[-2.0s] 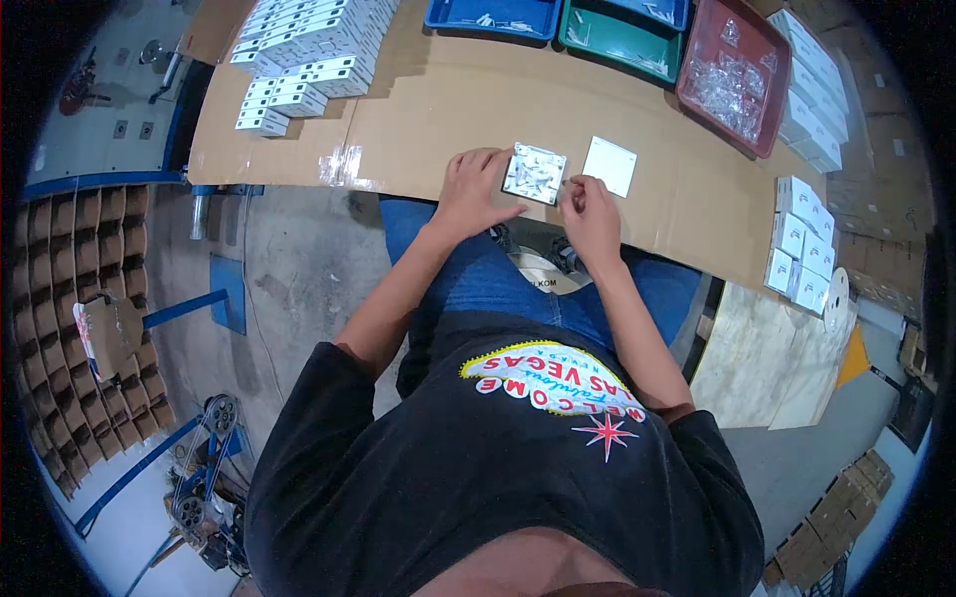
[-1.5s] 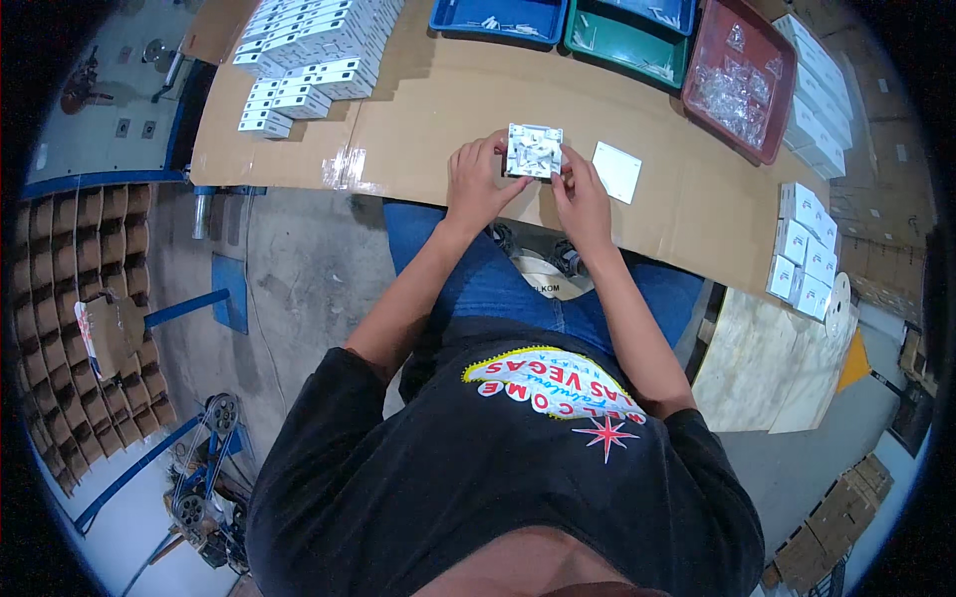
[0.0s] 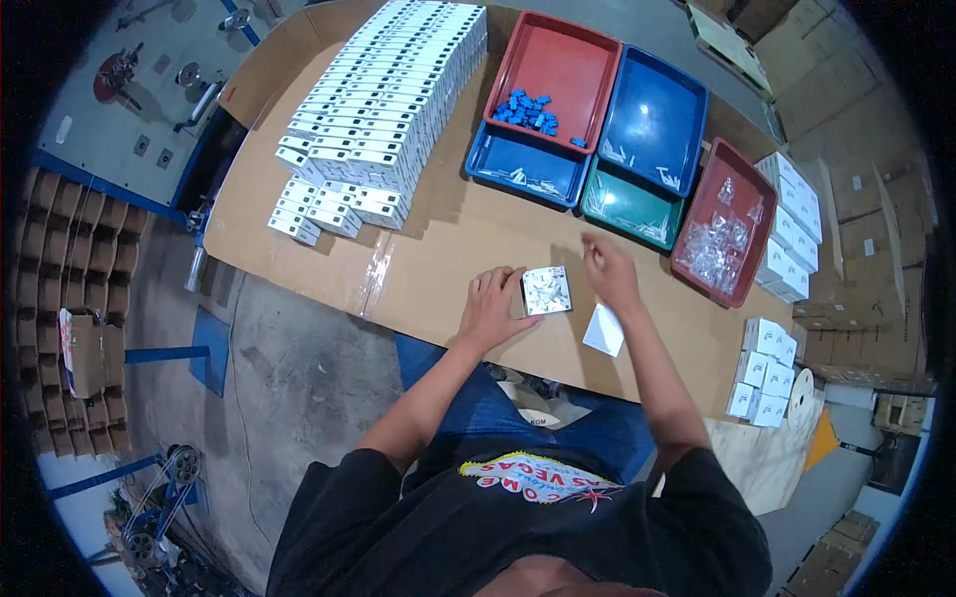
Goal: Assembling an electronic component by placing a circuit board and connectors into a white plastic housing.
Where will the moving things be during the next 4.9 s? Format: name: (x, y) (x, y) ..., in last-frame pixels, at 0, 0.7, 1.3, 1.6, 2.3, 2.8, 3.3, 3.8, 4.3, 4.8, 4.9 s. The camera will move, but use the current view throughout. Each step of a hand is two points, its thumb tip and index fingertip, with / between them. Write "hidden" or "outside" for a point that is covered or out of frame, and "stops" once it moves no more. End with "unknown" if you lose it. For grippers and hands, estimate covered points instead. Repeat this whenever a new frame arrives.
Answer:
small blue connector: hidden (547, 112) (630, 132) (675, 177) (703, 220) (650, 214) (548, 278) (532, 275) stops
right hand: (587, 251)/(584, 238) (549, 120)/(547, 111) (632, 144)/(633, 121) (669, 199)/(683, 161) (719, 242)/(688, 200) (654, 234)/(648, 205) (554, 290)/(553, 270) (540, 283)/(536, 264) stops

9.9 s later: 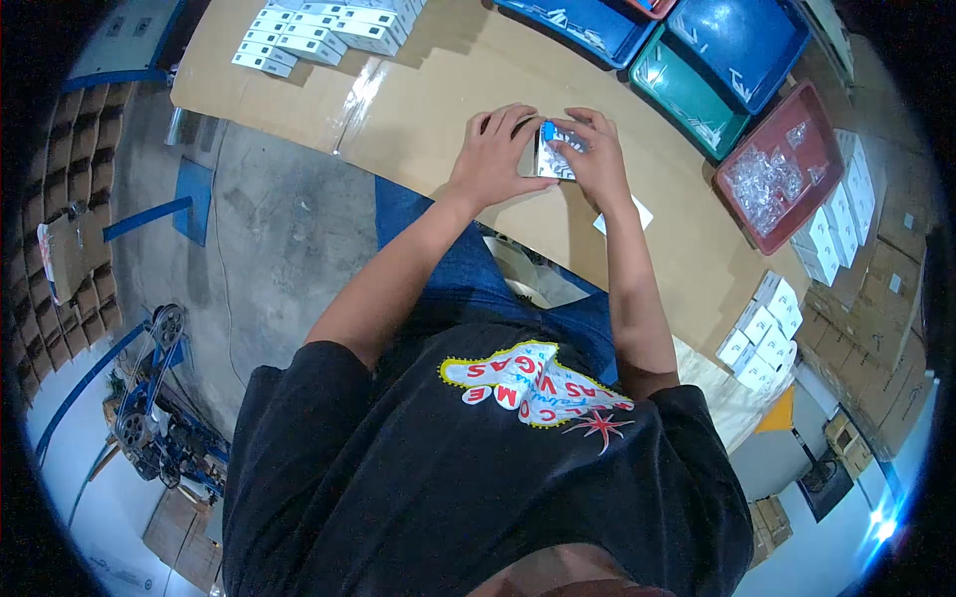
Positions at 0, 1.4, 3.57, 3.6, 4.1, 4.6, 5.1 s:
small blue connector: (548, 131) (617, 116) (574, 122) (570, 124) (555, 130) stops
right hand: (554, 145)/(555, 122) (642, 129)/(597, 107) (570, 139)/(576, 112) (567, 140)/(573, 113) (555, 143)/(557, 122) stops

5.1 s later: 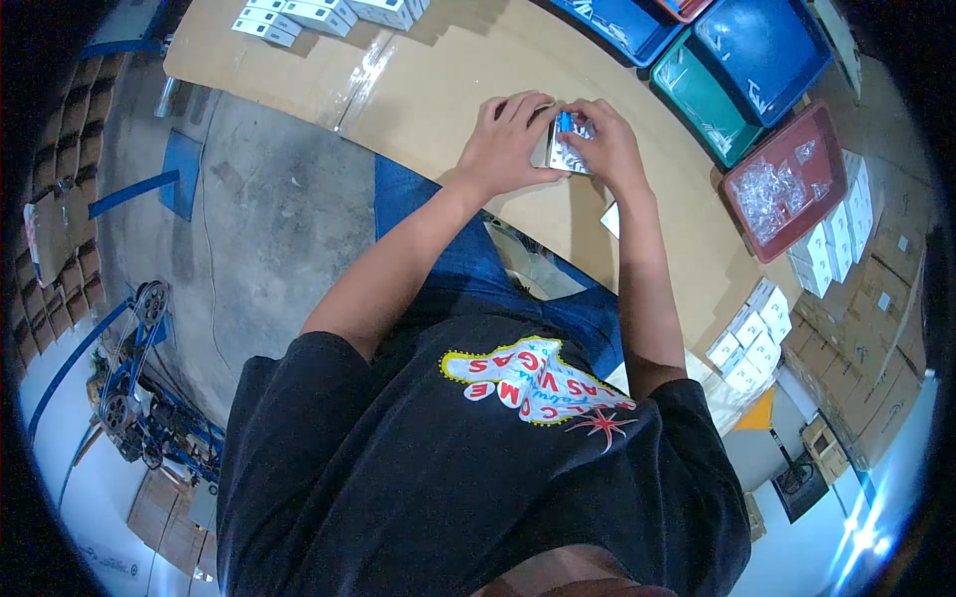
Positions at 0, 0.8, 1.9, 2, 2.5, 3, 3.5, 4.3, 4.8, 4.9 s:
white square plastic housing base: (569, 143) (568, 144) (568, 139) (567, 140) (566, 140) (571, 144) (572, 137) (560, 131) (605, 194) (609, 200)
white square cover with logo: (615, 219) (615, 219) (615, 219) (615, 219) (615, 219) (615, 219) (620, 206) (665, 207) (674, 223) (679, 236)
small blue connector: (565, 122) (558, 123) (563, 120) (563, 120) (562, 121) (566, 123) (556, 114) (544, 105) (597, 161) (599, 169)
left hand: (565, 174)/(561, 105) (562, 175)/(558, 108) (533, 153)/(549, 108) (535, 152)/(550, 109) (533, 154)/(548, 109) (538, 160)/(551, 111) (557, 165)/(550, 103) (545, 164)/(536, 96) (585, 158)/(613, 157) (587, 157)/(615, 162)
right hand: (566, 136)/(566, 111) (560, 134)/(562, 112) (524, 151)/(558, 112) (521, 152)/(560, 113) (523, 154)/(558, 112) (533, 157)/(564, 117) (634, 225)/(640, 231) (686, 237)/(689, 214) (695, 248)/(700, 215) (702, 248)/(708, 215)

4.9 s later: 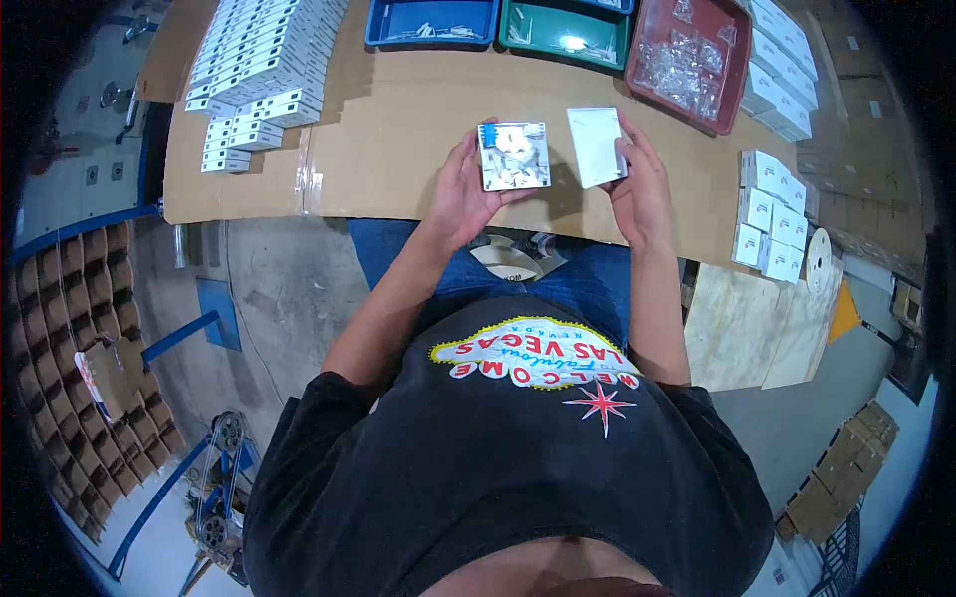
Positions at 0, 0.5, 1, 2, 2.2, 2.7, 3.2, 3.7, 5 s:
white square cover with logo: (596, 146) (591, 140) (594, 143) (573, 132) (536, 148) (532, 154) (529, 157) (540, 161) (616, 148)
small blue connector: (488, 136) (497, 143) (491, 140) (490, 141) (502, 145) (506, 145) (508, 161) (516, 168) (465, 146)
left hand: (467, 132)/(503, 124) (466, 132)/(514, 128) (465, 129)/(518, 124) (474, 130)/(523, 121) (481, 137)/(530, 130) (479, 142)/(528, 126) (480, 155)/(529, 134) (490, 160)/(538, 124) (446, 135)/(512, 124)
right hand: (620, 142)/(613, 113) (610, 143)/(606, 117) (615, 138)/(604, 116) (568, 141)/(587, 94) (516, 168)/(560, 115) (512, 179)/(557, 117) (507, 193)/(557, 123) (511, 203)/(568, 129) (647, 135)/(589, 124)

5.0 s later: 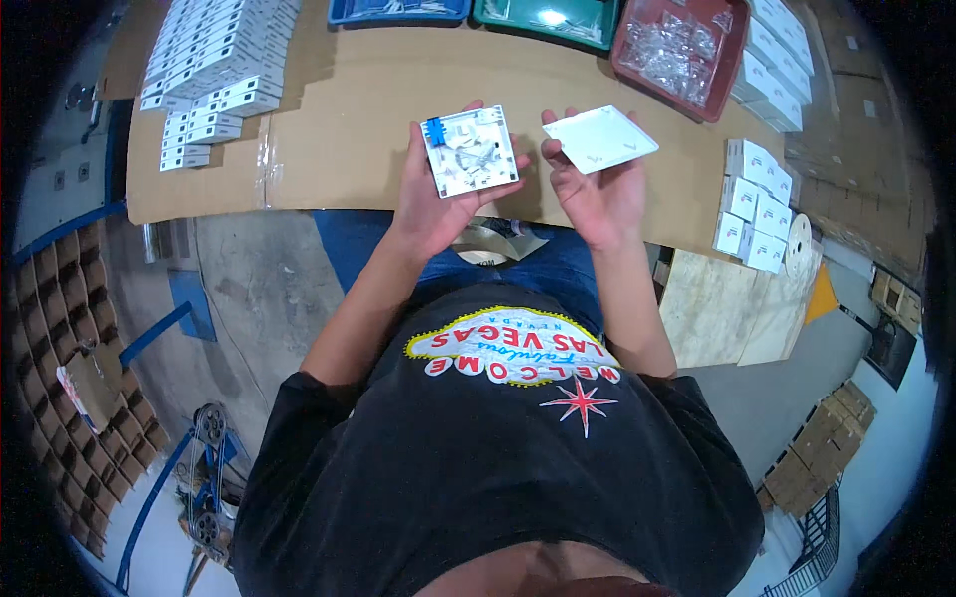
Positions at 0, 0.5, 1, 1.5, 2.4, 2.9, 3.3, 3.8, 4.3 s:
white square cover with logo: (600, 139) (603, 131) (520, 133) (488, 156) (495, 157) (510, 150) (499, 157) (497, 158) (501, 148)
small blue connector: (435, 133) (435, 130) (442, 132) (449, 122) (454, 145) (458, 162) (464, 164) hidden hidden
left hand: (414, 122)/(486, 108) (413, 121)/(483, 104) (418, 122)/(482, 110) (424, 120)/(495, 108) (441, 132)/(495, 104) (432, 151)/(459, 88) (438, 156)/(480, 94) (441, 165)/(480, 95) (498, 168)/(475, 98)
right hand: (634, 124)/(571, 110) (621, 126)/(583, 129) (550, 150)/(535, 121) (509, 176)/(518, 112) (481, 207)/(520, 116) (499, 207)/(527, 120) (494, 211)/(511, 127) (492, 212)/(506, 126) (505, 203)/(500, 127)

